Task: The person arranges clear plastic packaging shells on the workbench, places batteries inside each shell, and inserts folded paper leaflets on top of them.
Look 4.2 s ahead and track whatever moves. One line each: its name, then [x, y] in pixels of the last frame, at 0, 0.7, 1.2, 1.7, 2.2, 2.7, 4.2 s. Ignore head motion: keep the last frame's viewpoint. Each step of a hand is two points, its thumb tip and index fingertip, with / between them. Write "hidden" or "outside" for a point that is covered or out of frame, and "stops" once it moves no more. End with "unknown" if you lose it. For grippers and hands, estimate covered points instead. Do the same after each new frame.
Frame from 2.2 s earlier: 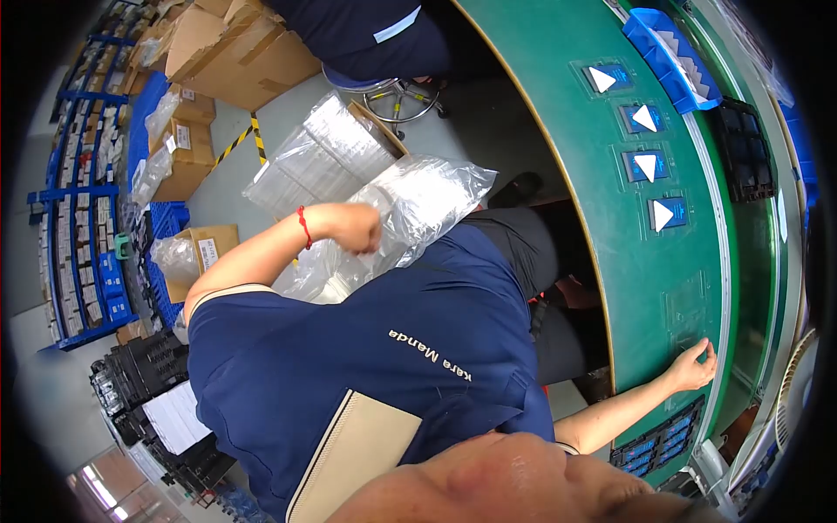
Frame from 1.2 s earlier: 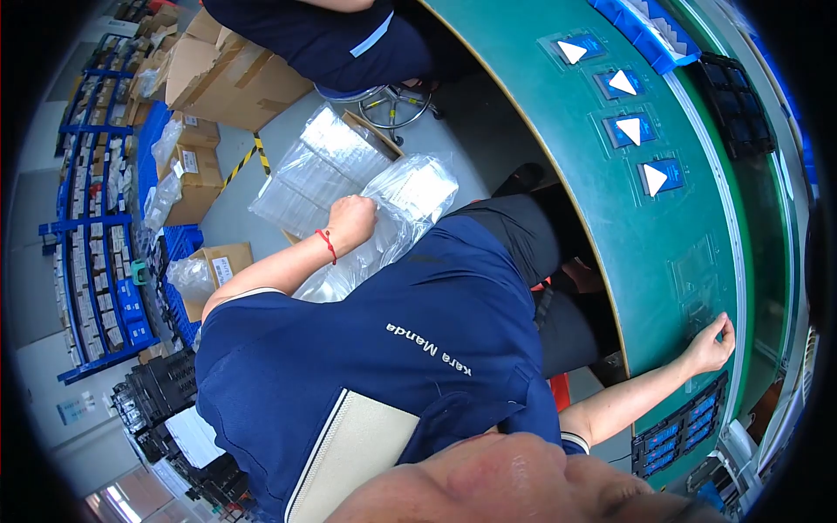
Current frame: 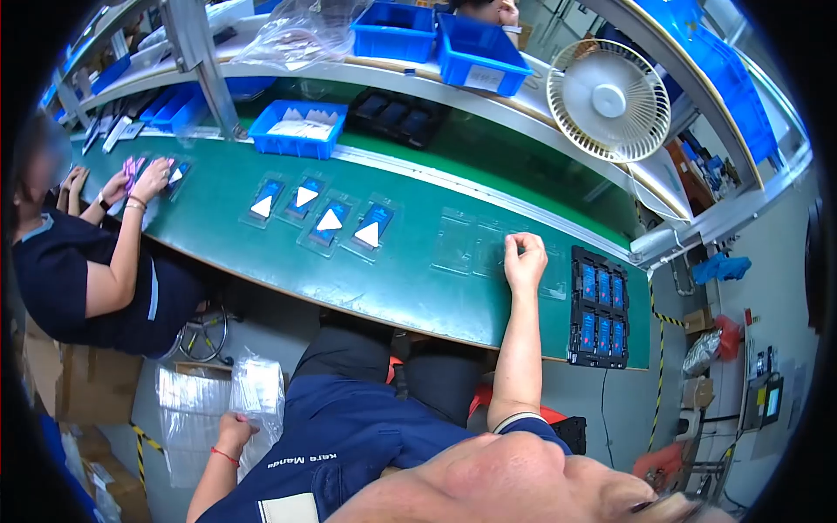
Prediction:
left hand: [257, 433]/[244, 424] [251, 430]/[244, 423] [264, 434]/[252, 429] [266, 433]/[255, 431] [268, 434]/[255, 429] [264, 436]/[259, 431] [391, 232]/[391, 217]

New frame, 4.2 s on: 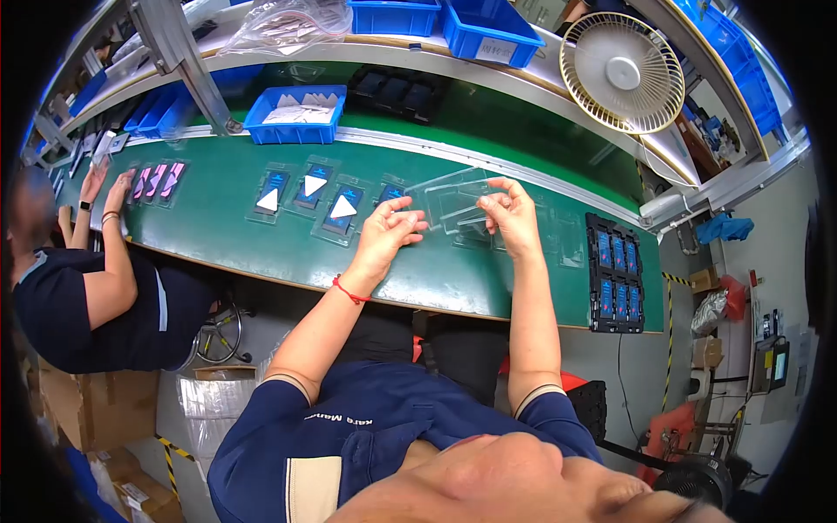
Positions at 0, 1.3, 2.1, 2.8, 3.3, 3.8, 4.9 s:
clear plastic shell: [447, 194] [389, 207] stops
clear plastic shell: [471, 213] [431, 211] stops
black and blue battery: [607, 297] [607, 297] [607, 297] [607, 297] [607, 297] [604, 276] hidden
left hand: [412, 215]/[409, 198] [386, 248]/[373, 224] [413, 251]/[406, 219] [406, 245]/[401, 227] [405, 245]/[400, 229] stops
right hand: [481, 198]/[489, 183] [464, 207]/[476, 170] [630, 292]/[637, 294] [628, 282]/[638, 292] [607, 280]/[632, 288] [588, 277]/[613, 286] [618, 245]/[638, 252]

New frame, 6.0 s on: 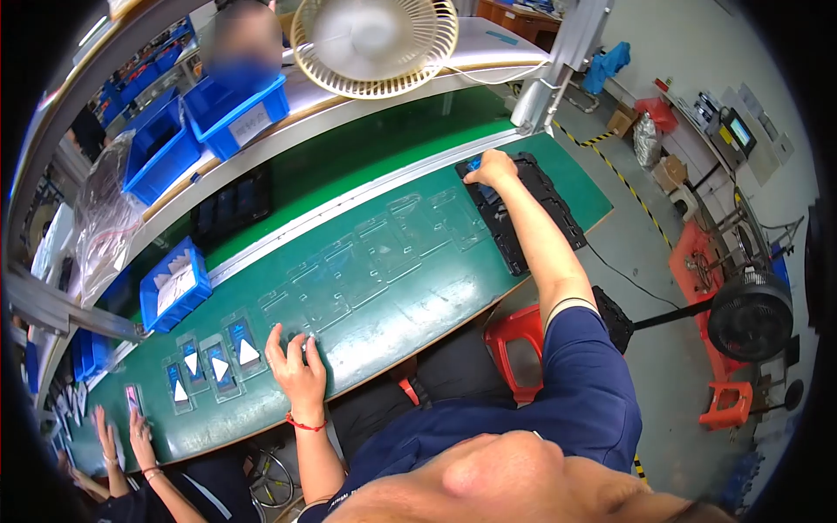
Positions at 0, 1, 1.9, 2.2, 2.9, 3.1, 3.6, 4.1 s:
black and blue battery: hidden [350, 344] [308, 364] [308, 366] [313, 361] [331, 362] [310, 348] [283, 315]
left hand: [308, 342]/[300, 338] [381, 372]/[371, 338] [315, 386]/[306, 360] [315, 387]/[307, 362] [325, 380]/[317, 363] [334, 383]/[325, 366] [317, 377]/[307, 356] [287, 371]/[278, 347]
right hand: [468, 184]/[488, 164] [332, 362]/[340, 332] [379, 332]/[388, 334] [378, 333]/[387, 334] [377, 335]/[388, 334] [370, 348]/[367, 338] [302, 355]/[296, 338] [281, 327]/[283, 303]

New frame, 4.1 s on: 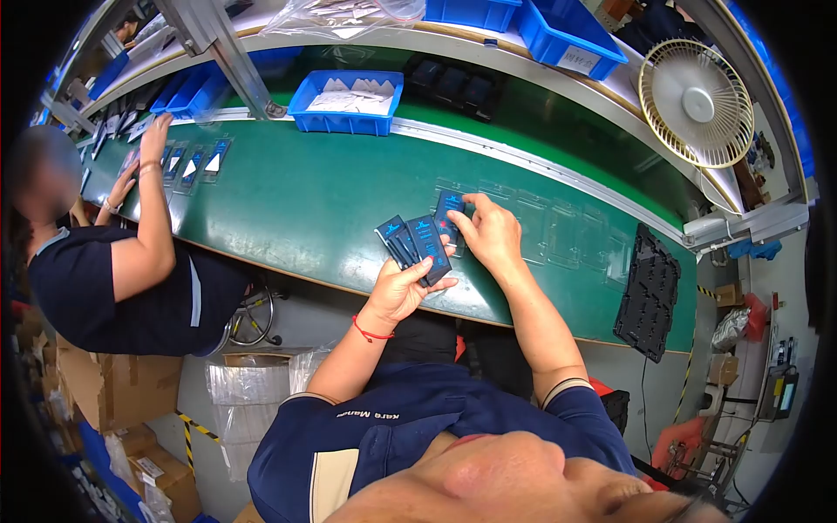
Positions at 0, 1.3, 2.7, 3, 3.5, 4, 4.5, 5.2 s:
black and blue battery: [450, 211] [376, 207] stops
black and blue battery: [428, 248] [430, 224] stops
black and blue battery: hidden [528, 230] [468, 231] stops
black and blue battery: hidden [465, 248] [541, 229] stops
black and blue battery: hidden hidden [589, 243] [571, 240] stops
black and blue battery: hidden hidden [498, 259] [585, 274] [618, 249] [581, 245] stops
left hand: [432, 261]/[437, 234] [485, 278]/[485, 245] [511, 280]/[495, 234] [551, 304]/[545, 237] [513, 242]/[502, 200] [458, 241]/[449, 199] [346, 112]/[345, 93] [318, 65]/[311, 64]
right hand: [450, 220]/[465, 203] [529, 232]/[543, 212] [593, 240]/[614, 231] [584, 264]/[589, 260] [610, 248]/[625, 240] [560, 242]/[596, 224] stops

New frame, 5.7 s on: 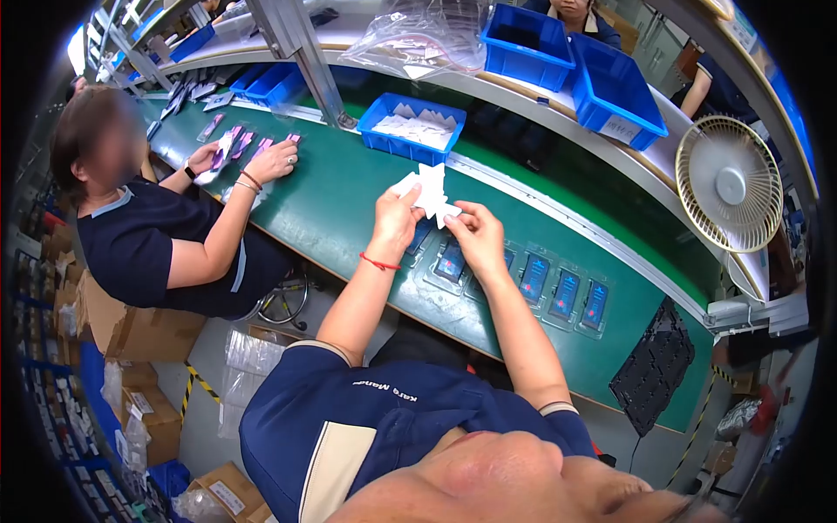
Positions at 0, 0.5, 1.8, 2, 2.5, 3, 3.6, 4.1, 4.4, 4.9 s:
black battery tray: [653, 365] [653, 365] [653, 365] [653, 365] [653, 365] [653, 365] [653, 365] [653, 365] [653, 365] [639, 456]
clear plastic shell: [413, 232] [413, 232] [413, 232] [413, 232] [413, 232] [413, 232] [397, 226] [326, 189] [293, 173] [293, 173]
clear plastic shell: [449, 264] [449, 264] [449, 264] [449, 264] [449, 264] [449, 264] [438, 247] [356, 206] [316, 186] [316, 186]
clear plastic shell: [497, 270] [497, 270] [497, 270] [497, 270] [497, 270] [497, 270] [497, 270] [369, 201] [359, 198] [345, 194]
clear plastic shell: [517, 275] [517, 275] [517, 275] [517, 275] [517, 275] [517, 275] [517, 275] [392, 208] [387, 207] [377, 205]
clear plastic shell: [534, 278] [534, 278] [534, 278] [534, 278] [534, 278] [534, 278] [534, 278] [435, 219] [417, 217] [417, 217]
clear plastic shell: [564, 295] [564, 295] [564, 295] [564, 295] [564, 295] [564, 295] [578, 296] [469, 227] [455, 229] [455, 229]
black and blue battery: [420, 235] [420, 235] [420, 235] [420, 235] [420, 235] [420, 235] [400, 221] [326, 187] [293, 173] [293, 173]
black and blue battery: [450, 261] [450, 261] [450, 261] [450, 261] [450, 261] [450, 261] [442, 244] [357, 204] [316, 186] [316, 186]
black and blue battery: [498, 268] [498, 268] [498, 268] [498, 268] [498, 268] [498, 268] [498, 268] [369, 201] [359, 198] [345, 193]
black and blue battery: [504, 263] [504, 263] [504, 263] [504, 263] [504, 263] [504, 263] [504, 263] [397, 209] [389, 207] [377, 204]
black and blue battery: [534, 277] [534, 277] [534, 277] [534, 277] [534, 277] [534, 277] [534, 277] [435, 219] [417, 217] [417, 217]
black and blue battery: [564, 294] [564, 294] [564, 294] [564, 294] [564, 294] [564, 294] [579, 291] [469, 226] [454, 228] [454, 228]
bunch of folded white leaflets: [424, 191] [392, 197] [456, 246] [465, 252] [495, 263] [431, 125] hidden hidden hidden hidden
white triangular leaflet: [446, 212] [418, 228] [296, 170] stops
white triangular leaflet: hidden hidden hidden hidden [455, 256] [455, 256] [439, 250] [356, 207] [316, 188] [316, 188]
white triangular leaflet: hidden hidden [505, 264] [504, 263] [504, 263] [504, 263] [504, 263] [369, 198] [359, 194] [345, 189]
white triangular leaflet: hidden hidden hidden [542, 275] [552, 285] [552, 285] [552, 285] [408, 216] [394, 211] [377, 206]
white triangular leaflet: hidden hidden hidden hidden [537, 276] [567, 289] [567, 289] [437, 220] [417, 213] [417, 213]
white triangular leaflet: hidden hidden hidden hidden hidden [597, 294] [571, 301] [501, 259] [455, 234] [455, 234]
left hand: [416, 182]/[416, 175] [386, 196]/[384, 189] [460, 243]/[459, 235] [468, 249]/[468, 241] [505, 266]/[508, 259] [433, 129]/[433, 121] [456, 249]/[439, 211] [350, 188]/[340, 165] [406, 206]/[403, 193] [532, 371]/[547, 367]
right hand: [449, 221]/[457, 208] [420, 236]/[425, 215] [512, 263]/[512, 260] [533, 270]/[536, 265] [532, 283]/[533, 280] [603, 301]/[604, 306] [536, 326]/[559, 284] [446, 259]/[476, 218] [606, 306]/[639, 298] [627, 443]/[637, 444]

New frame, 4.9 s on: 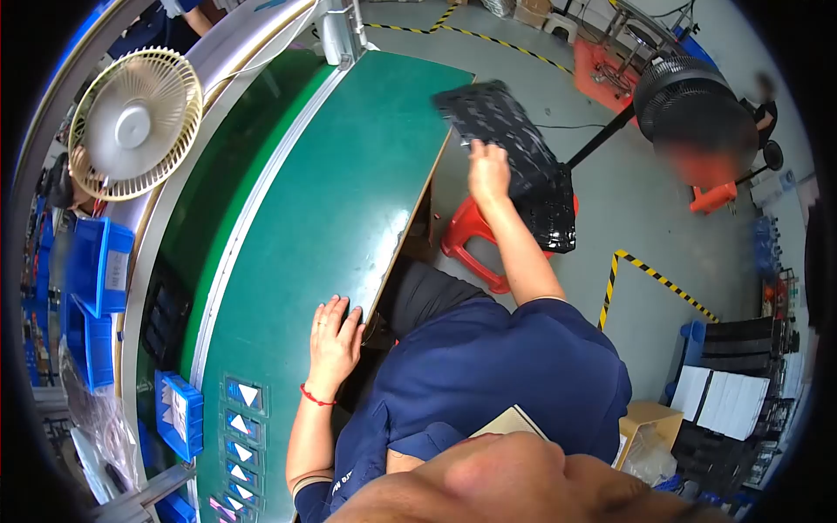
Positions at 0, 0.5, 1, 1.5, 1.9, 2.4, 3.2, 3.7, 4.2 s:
black battery tray: [497, 133] [540, 192] [538, 193] [531, 200] [526, 191] hidden hidden hidden hidden
black tray of batteries: [166, 318] [166, 318] [166, 318] [166, 318] [166, 318] [166, 318] [178, 312] [200, 280] [252, 232]
right hand: [475, 158]/[477, 144] [506, 198]/[518, 186] [505, 206]/[513, 197] [505, 206]/[514, 190] [475, 170]/[501, 154] [187, 282]/[184, 260] [172, 275]/[157, 252] [197, 239]/[205, 232] [278, 182]/[280, 178]

